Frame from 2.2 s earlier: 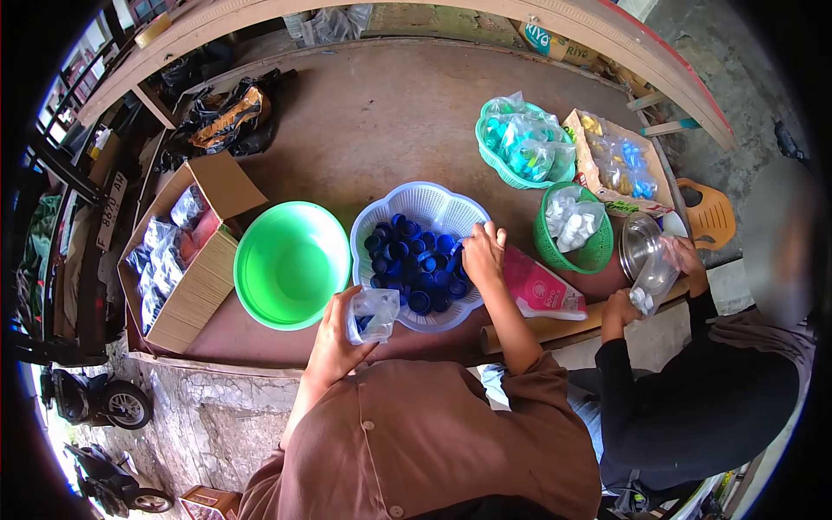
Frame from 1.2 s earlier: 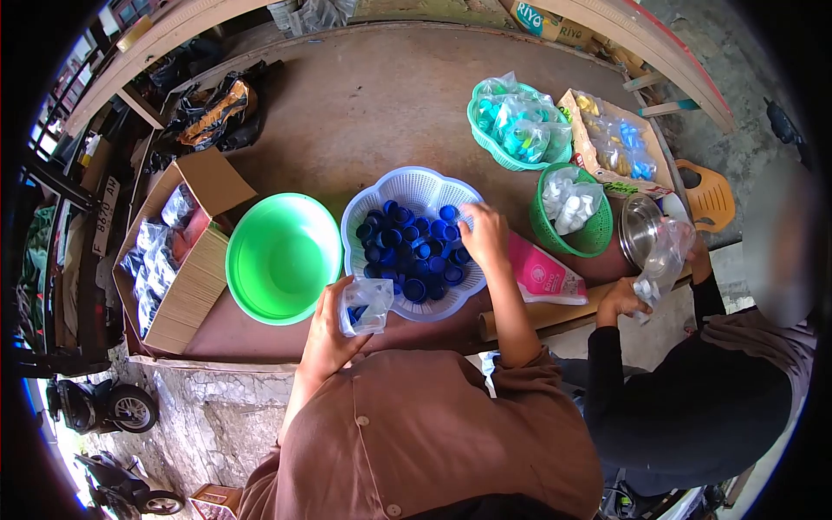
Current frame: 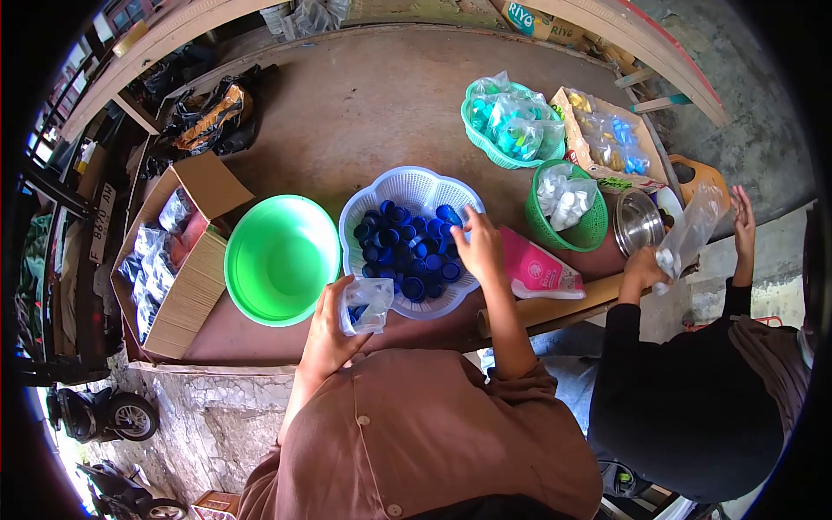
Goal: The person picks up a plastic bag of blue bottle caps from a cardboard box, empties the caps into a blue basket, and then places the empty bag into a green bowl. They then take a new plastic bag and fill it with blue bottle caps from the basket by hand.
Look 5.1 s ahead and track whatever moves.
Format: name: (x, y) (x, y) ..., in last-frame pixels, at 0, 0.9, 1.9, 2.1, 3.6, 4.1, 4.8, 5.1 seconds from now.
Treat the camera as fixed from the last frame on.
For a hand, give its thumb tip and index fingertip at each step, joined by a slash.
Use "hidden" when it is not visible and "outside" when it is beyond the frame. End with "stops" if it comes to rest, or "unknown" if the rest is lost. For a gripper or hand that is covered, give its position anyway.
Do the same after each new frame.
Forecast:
right hand: (453, 229)/(462, 213) (410, 279)/(414, 249) (437, 241)/(438, 241) (448, 235)/(443, 237) (408, 271)/(415, 243) (416, 253)/(410, 249) (412, 265)/(408, 267) (403, 252)/(402, 245)

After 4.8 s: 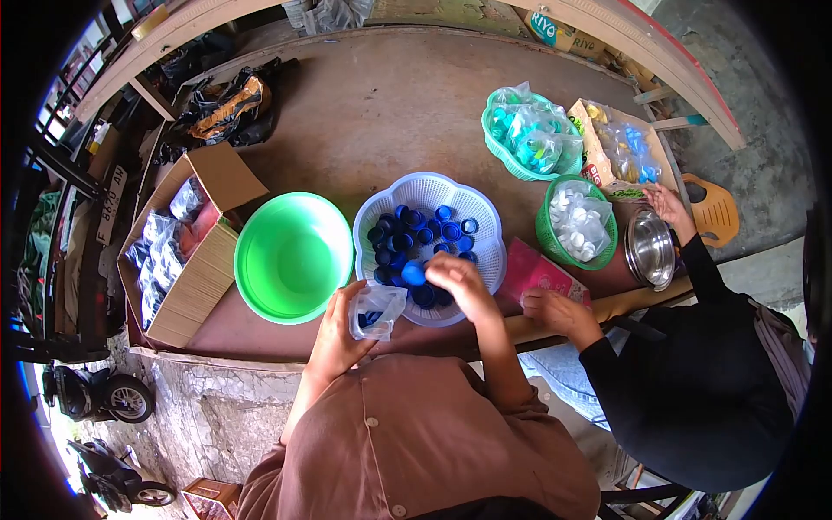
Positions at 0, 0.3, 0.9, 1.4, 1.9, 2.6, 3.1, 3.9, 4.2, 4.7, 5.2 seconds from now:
small clear plastic bag: (377, 311) (377, 312) (375, 312) (376, 313) (374, 317) (352, 322) (354, 320) (350, 323) (346, 319) stops
left hand: (380, 331)/(363, 281) (380, 332)/(364, 282) (378, 332)/(363, 282) (378, 333)/(363, 283) (379, 334)/(363, 286) (353, 338)/(348, 327) (357, 337)/(355, 321) (348, 342)/(346, 302) (343, 337)/(340, 296) stops
right hand: (426, 273)/(421, 274) (417, 258)/(416, 251) (435, 235)/(439, 231) (439, 233)/(436, 223) (377, 316)/(381, 302) (414, 240)/(421, 239) (423, 238)/(422, 226) (418, 251)/(420, 244) (424, 243)/(424, 250) (368, 299)/(369, 287) (416, 226)/(419, 221)

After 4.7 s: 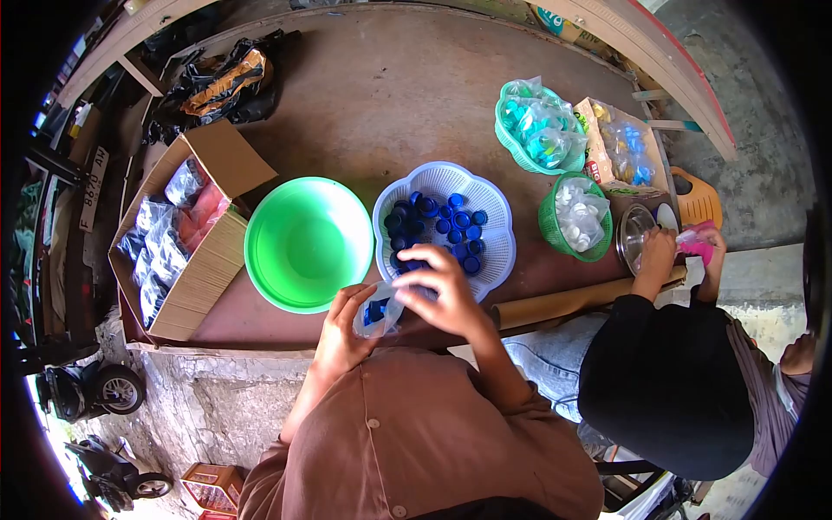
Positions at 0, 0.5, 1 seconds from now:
right hand: (402, 292)/(402, 280) (430, 213)/(432, 208) (450, 223)/(448, 228)

